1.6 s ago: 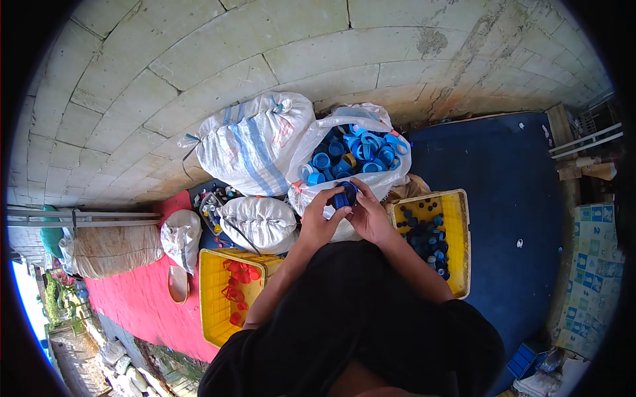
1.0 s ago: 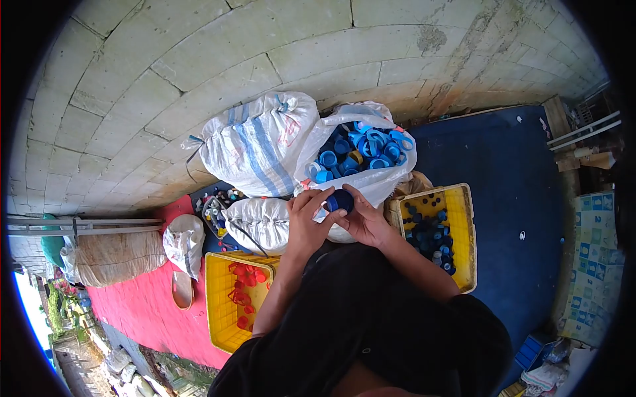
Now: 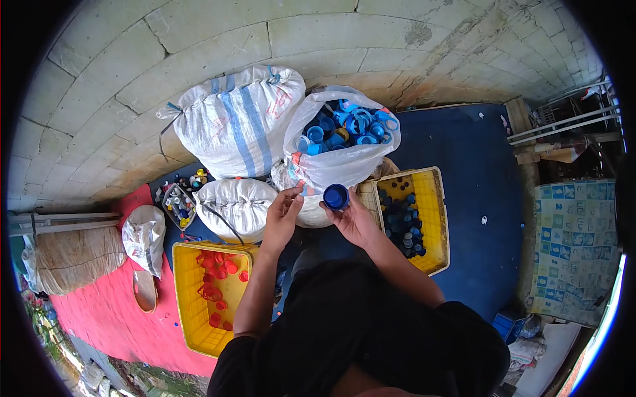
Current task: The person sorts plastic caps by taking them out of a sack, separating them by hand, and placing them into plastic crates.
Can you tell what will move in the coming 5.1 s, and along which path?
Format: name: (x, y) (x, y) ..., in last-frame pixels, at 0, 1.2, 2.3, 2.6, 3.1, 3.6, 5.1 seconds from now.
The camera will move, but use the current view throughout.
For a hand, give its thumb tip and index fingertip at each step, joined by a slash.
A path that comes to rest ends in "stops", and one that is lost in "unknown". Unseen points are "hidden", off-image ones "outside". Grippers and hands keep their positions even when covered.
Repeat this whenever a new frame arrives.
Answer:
large dark blue cap: (336, 197) (443, 290) hidden hidden hidden hidden hidden
left hand: (300, 197)/(301, 189) (436, 289)/(432, 281) (345, 206)/(341, 202) (340, 161)/(332, 143) (337, 183)/(338, 181) (347, 167)/(344, 164) (314, 197)/(313, 194)
right hand: (355, 188)/(333, 189) (441, 300)/(440, 296) (371, 218)/(369, 216) (345, 159)/(344, 153) (328, 118)/(323, 107) (344, 140)/(344, 135) (333, 153)/(334, 150)

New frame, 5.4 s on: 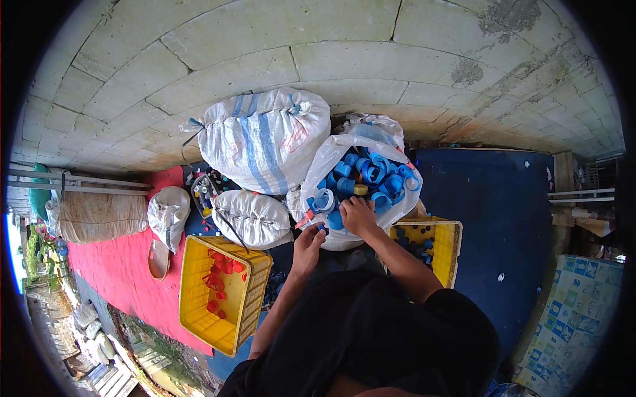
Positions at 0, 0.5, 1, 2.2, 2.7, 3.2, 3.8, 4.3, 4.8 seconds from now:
small blue cap: (321, 227) (304, 238) (295, 252) (304, 226) (295, 247) (294, 241) (294, 234) (316, 216) (338, 224)
small dark blue cap: hidden hidden hidden hidden hidden hidden (355, 151) (359, 200) (343, 209)
left hand: (323, 232)/(324, 225) (307, 241)/(308, 234) (296, 255)/(295, 248) (303, 228)/(306, 221) (296, 248)/(297, 242) (294, 242)/(295, 237) (295, 237)/(297, 231) (313, 210)/(322, 215) (336, 208)/(353, 208)
right hand: (343, 208)/(346, 205) (343, 179)/(338, 175) (346, 169)/(342, 160) (376, 183)/(370, 172) (348, 167)/(348, 167) (340, 165)/(335, 159) (348, 158)/(350, 150) (338, 202)/(356, 205) (348, 219)/(348, 212)

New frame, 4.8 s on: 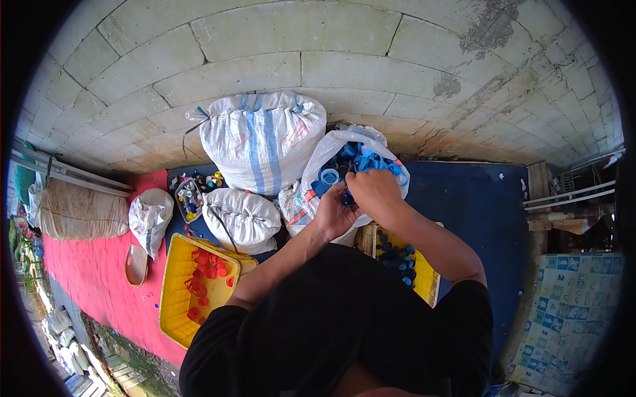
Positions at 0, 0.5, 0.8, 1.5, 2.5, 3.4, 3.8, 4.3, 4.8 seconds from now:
small blue cap: (346, 198) (324, 196) (316, 202) (308, 243) (422, 320) hidden hidden hidden hidden
small dark blue cap: (354, 179) (340, 186) (329, 204) (314, 233) (428, 318) hidden hidden hidden hidden
left hand: (344, 183)/(359, 183) (322, 181)/(335, 180) (308, 186)/(326, 186) (307, 224)/(321, 219) (416, 316)/(419, 315) (371, 301)/(375, 300) (342, 241)/(347, 240) (290, 225)/(297, 222) (295, 254)/(299, 252)
right hand: (358, 189)/(357, 183) (343, 192)/(345, 184) (317, 221)/(302, 190) (338, 243)/(338, 234) (428, 360)/(425, 353) (402, 321)/(400, 318) (381, 263)/(380, 258) (346, 162)/(346, 157) (330, 169)/(330, 161)

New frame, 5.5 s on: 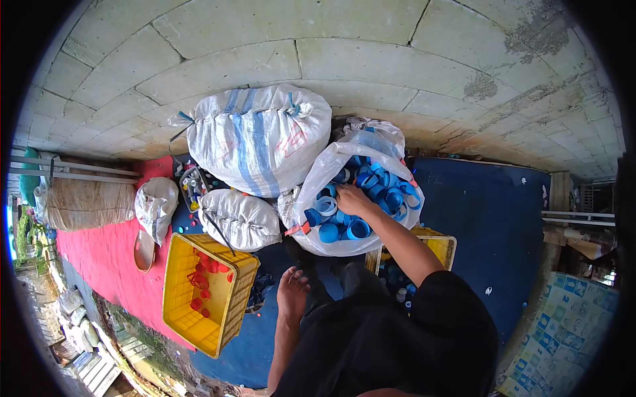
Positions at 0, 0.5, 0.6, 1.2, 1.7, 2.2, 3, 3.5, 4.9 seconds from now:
wide blue cap: hidden hidden hidden hidden (357, 174) (346, 256) (300, 264) (307, 260) (325, 253)
blue plastic cap: hidden hidden hidden hidden hidden hidden hidden (377, 203) (368, 241)
left hand: (287, 274)/(293, 271) (288, 282)/(294, 278) (289, 282)/(294, 279) (329, 226)/(325, 220) (311, 248)/(312, 244) (343, 270)/(338, 243) (300, 271)/(297, 253) (307, 266)/(300, 252) (314, 250)/(326, 243)
right hand: (340, 195)/(339, 191) (350, 162)/(349, 157) (351, 166)/(349, 159) (347, 163)/(348, 160) (354, 169)/(356, 168) (356, 242)/(351, 249) (359, 200)/(359, 190) (386, 203)/(391, 195) (368, 242)/(369, 233)

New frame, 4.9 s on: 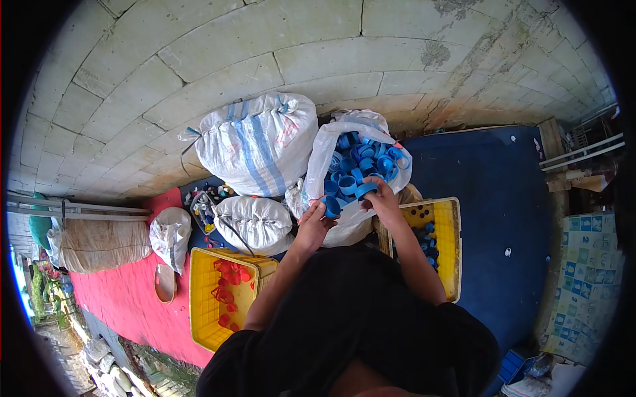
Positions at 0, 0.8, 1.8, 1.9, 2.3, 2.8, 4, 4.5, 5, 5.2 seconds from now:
wide blue cap: (331, 206) (344, 212) (337, 227) (339, 226) (349, 228) (341, 256) (435, 327) hidden hidden hidden
deep blue cup-shaped cap: hidden hidden (365, 169) (360, 191) (355, 225) (347, 259) (439, 325) hidden hidden hidden
left hand: (321, 204)/(330, 199) (350, 211)/(354, 209) (324, 216)/(335, 215) (329, 214)/(338, 214) (341, 214)/(353, 217) (339, 255)/(340, 248) (431, 321)/(429, 327) (417, 324)/(418, 324) (391, 309)/(393, 308) (362, 286)/(365, 285)
right hand: (366, 190)/(365, 183) (351, 222)/(355, 208) (367, 164)/(367, 160) (363, 185)/(363, 180) (355, 221)/(360, 219) (353, 256)/(357, 250) (434, 342)/(432, 332) (433, 343)/(435, 333) (405, 321)/(405, 312) (383, 305)/(384, 296)

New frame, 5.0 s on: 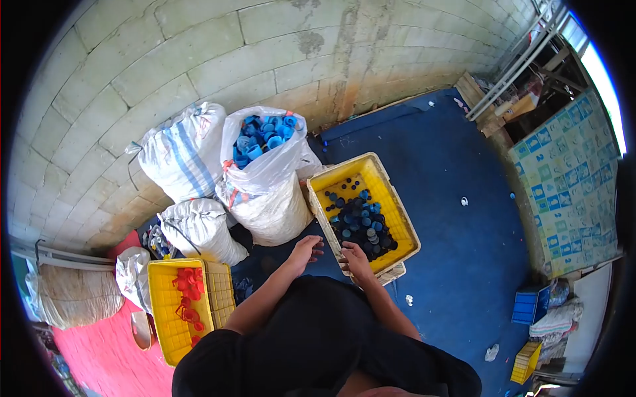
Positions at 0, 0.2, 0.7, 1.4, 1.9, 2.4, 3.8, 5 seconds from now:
left hand: (318, 238)/(322, 240) (279, 221)/(284, 223) (216, 200)/(222, 200) (214, 201)/(217, 203) (225, 178)/(230, 180) (225, 142)/(229, 142) (213, 182)/(213, 182) (225, 166)/(227, 166)
right hand: (342, 251)/(341, 245) (307, 236)/(308, 230) (263, 193)/(265, 189) (249, 134)/(246, 126) (236, 139)/(242, 130) (241, 135)/(253, 125) (253, 133)/(255, 134) (261, 121)/(263, 122)

